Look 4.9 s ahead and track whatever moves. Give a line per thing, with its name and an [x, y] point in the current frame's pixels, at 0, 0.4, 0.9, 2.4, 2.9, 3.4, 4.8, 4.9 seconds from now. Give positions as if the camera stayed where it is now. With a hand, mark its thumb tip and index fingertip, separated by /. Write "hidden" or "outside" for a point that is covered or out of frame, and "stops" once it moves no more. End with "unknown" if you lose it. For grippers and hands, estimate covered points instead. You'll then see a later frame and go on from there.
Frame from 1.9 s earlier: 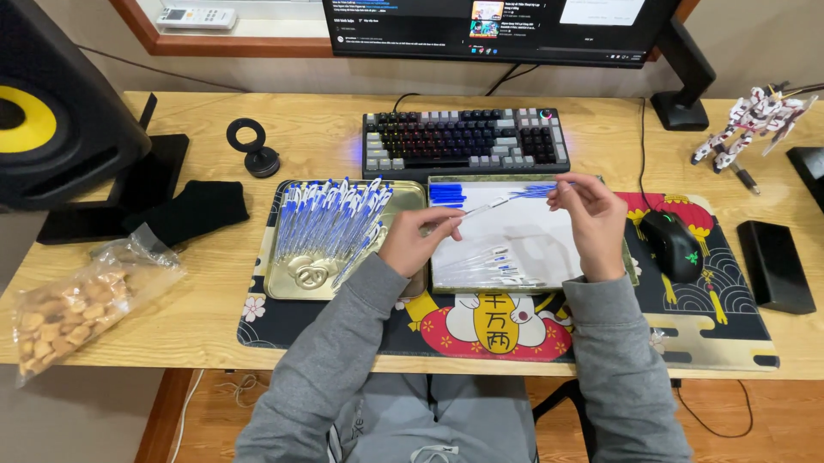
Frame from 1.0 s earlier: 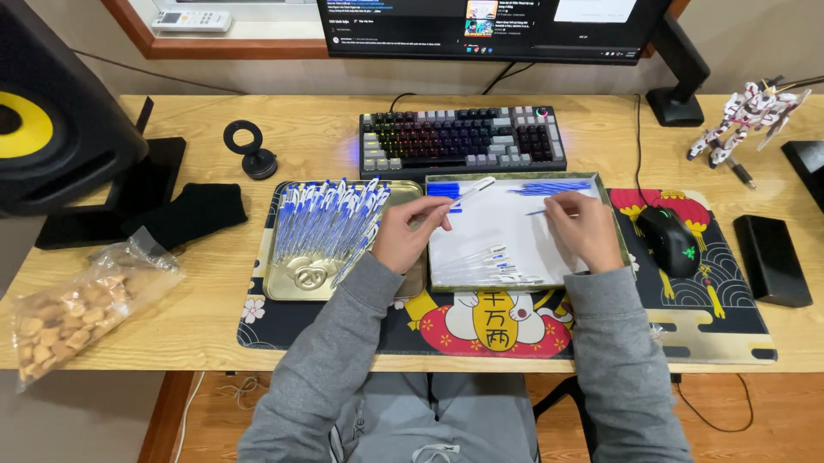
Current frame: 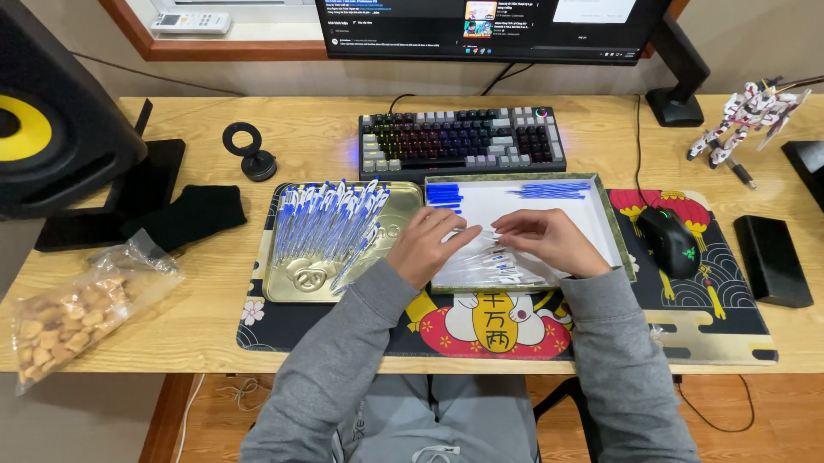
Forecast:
clear pen barrel with white clip: [482, 233] [484, 231] [484, 252] stops
left hand: [463, 231]/[472, 231] [462, 229]/[472, 226] [472, 252]/[473, 248] [465, 262]/[462, 264] stops
right hand: [500, 244]/[492, 225] [508, 242]/[499, 227] [570, 270]/[560, 266] [531, 256]/[535, 260] [509, 272]/[518, 282] [509, 270]/[519, 276] [515, 260]/[515, 266] [515, 260]/[515, 266]

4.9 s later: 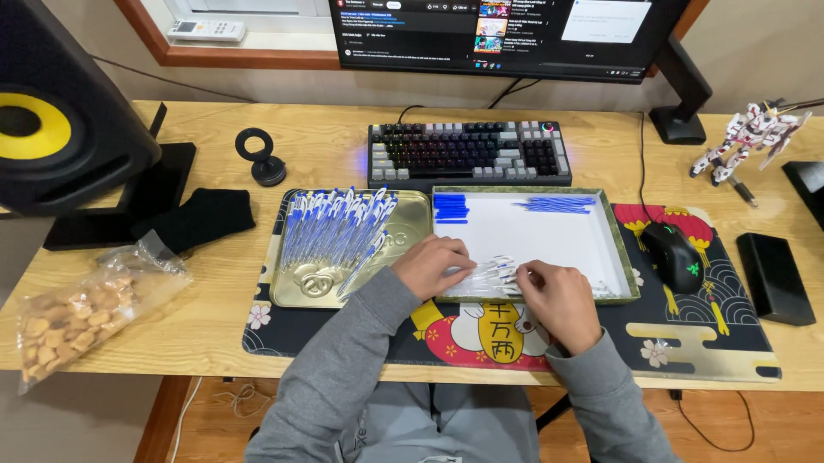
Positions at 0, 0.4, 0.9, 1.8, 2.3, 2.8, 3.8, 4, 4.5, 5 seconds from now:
left hand: [467, 273]/[470, 273] [467, 271]/[471, 270] [467, 272]/[470, 273] [454, 239]/[454, 236] [432, 229]/[433, 223] [430, 229]/[436, 213] [432, 230]/[418, 181] [431, 231]/[424, 187] [407, 223]/[408, 208] [412, 228]/[410, 226]
right hand: [522, 271]/[521, 277] [524, 282]/[522, 270] [522, 290]/[521, 277] [461, 223]/[477, 239] [441, 258]/[441, 265] [448, 276]/[446, 278] [446, 279]/[444, 277] [445, 278]/[445, 279] [434, 261]/[440, 277] [440, 247]/[445, 276]

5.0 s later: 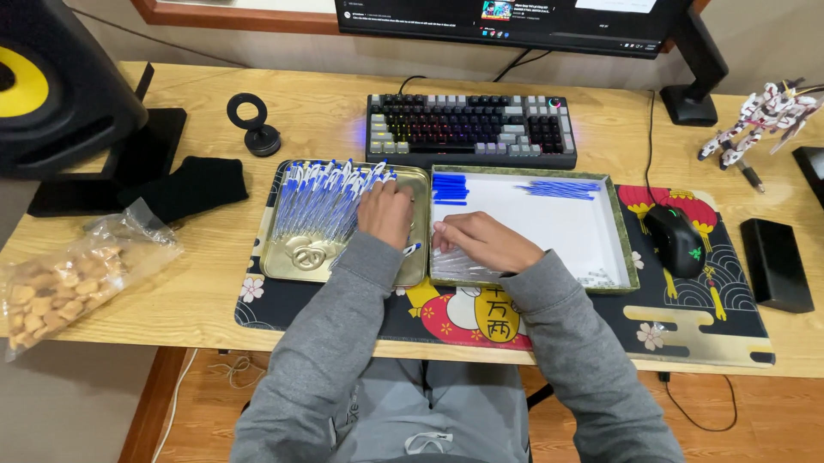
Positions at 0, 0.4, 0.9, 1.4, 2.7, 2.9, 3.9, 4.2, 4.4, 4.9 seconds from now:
clear pen with white clip: hidden [385, 189] [412, 187] [429, 189] [436, 186] [439, 189] [456, 193] [439, 176] stops
blue pen plunger: hidden hidden [430, 167] [455, 172] [456, 165] [459, 168] [491, 180] [500, 161] [453, 203] [443, 213]
left hand: [408, 204]/[407, 202] [390, 201]/[386, 190] [416, 189]/[407, 186] [436, 190]/[443, 177] [436, 193]/[444, 173] [439, 199]/[448, 176] [444, 195]/[451, 197] [421, 182]/[429, 187] stops
right hand: [437, 224]/[441, 254] [436, 232]/[442, 254] [436, 233]/[439, 244] [437, 221]/[449, 244] [435, 225]/[447, 242] [437, 222]/[448, 242] [503, 160]/[499, 199] [516, 160]/[504, 184] [467, 203]/[464, 200] [454, 222]/[444, 212]

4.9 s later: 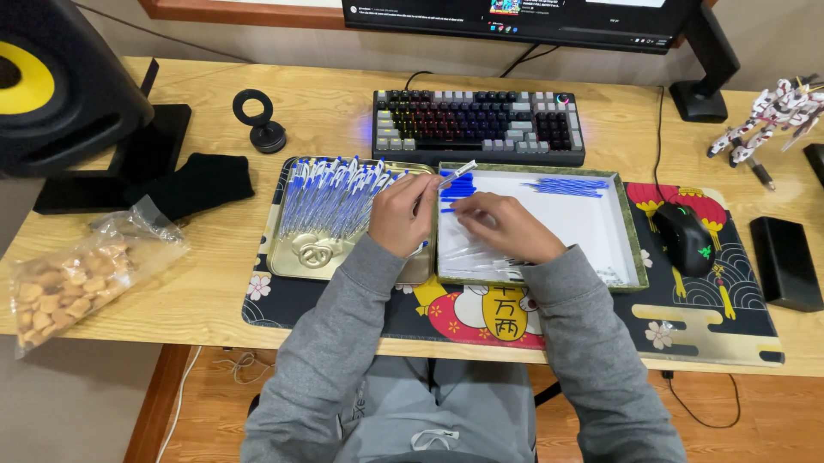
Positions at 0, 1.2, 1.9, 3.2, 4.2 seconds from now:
clear pen with white clip: [449, 177] [451, 184] [458, 195] [456, 177] [458, 187]
blue pen plunger: [452, 211] hidden [470, 208] stops
thin blue ink refill: hidden hidden hidden [529, 187] [546, 191]
left hand: [437, 179]/[444, 185] [440, 181]/[441, 198] [445, 200]/[458, 199] [441, 188]/[444, 184] [448, 192]/[451, 183]
right hand: [463, 220]/[453, 211] [466, 220]/[456, 211] [481, 219]/[472, 185] [548, 193]/[535, 182] [561, 197]/[546, 196]

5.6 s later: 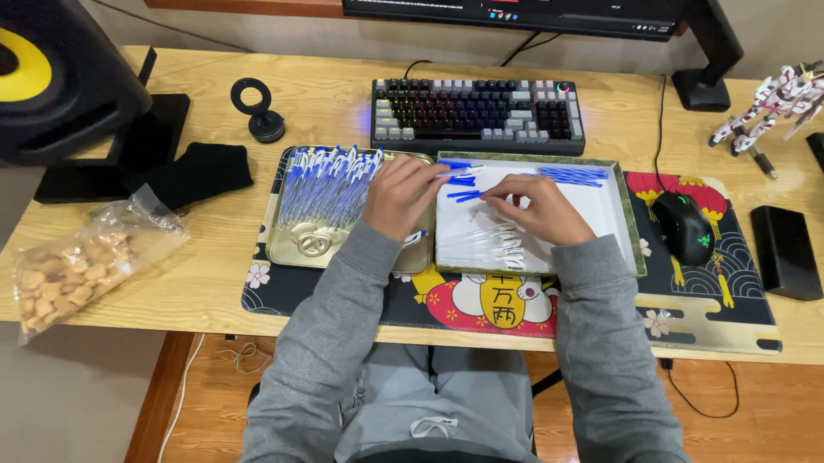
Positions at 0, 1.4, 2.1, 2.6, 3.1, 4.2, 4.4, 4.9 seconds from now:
clear pen with white clip: [455, 175] [457, 188] [462, 177] [495, 207] [487, 235] hidden hidden hidden
left hand: [443, 177]/[449, 171] [453, 189]/[455, 183] [449, 188]/[442, 190] [485, 219]/[481, 215] [479, 240]/[480, 236] [481, 236]/[473, 238] [481, 229]/[476, 234] [479, 226]/[477, 232]
right hand: [490, 201]/[482, 199] [506, 210]/[503, 207] [480, 219]/[482, 213] [565, 242]/[572, 239] [596, 255]/[595, 257] [490, 208]/[511, 223] stops

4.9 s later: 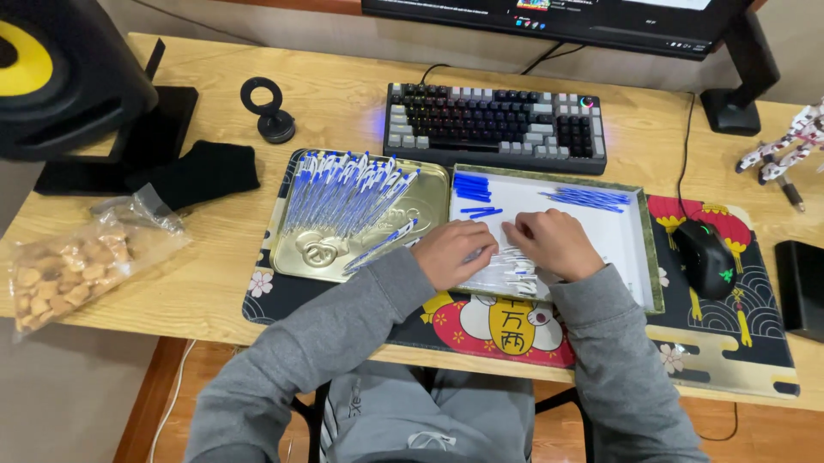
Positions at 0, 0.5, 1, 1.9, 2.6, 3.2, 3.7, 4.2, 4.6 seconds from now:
clear pen with blue plunger and white clip: hidden hidden hidden hidden [402, 182] [403, 179] [417, 187] [424, 204] [423, 192]
left hand: [494, 251]/[490, 255] [493, 252]/[489, 256] [455, 205]/[460, 197] [440, 203]/[437, 190] [436, 212]/[434, 202] [404, 203]/[408, 186] [410, 199]/[413, 184] [408, 198]/[407, 191] [431, 186]/[434, 173]
right hand: [509, 231]/[527, 245] [506, 232]/[526, 244] [507, 217]/[529, 233] [503, 220]/[521, 242] [503, 218]/[523, 241] [510, 221]/[529, 242] [516, 218]/[531, 238] [512, 215]/[530, 241] [513, 210]/[526, 235]

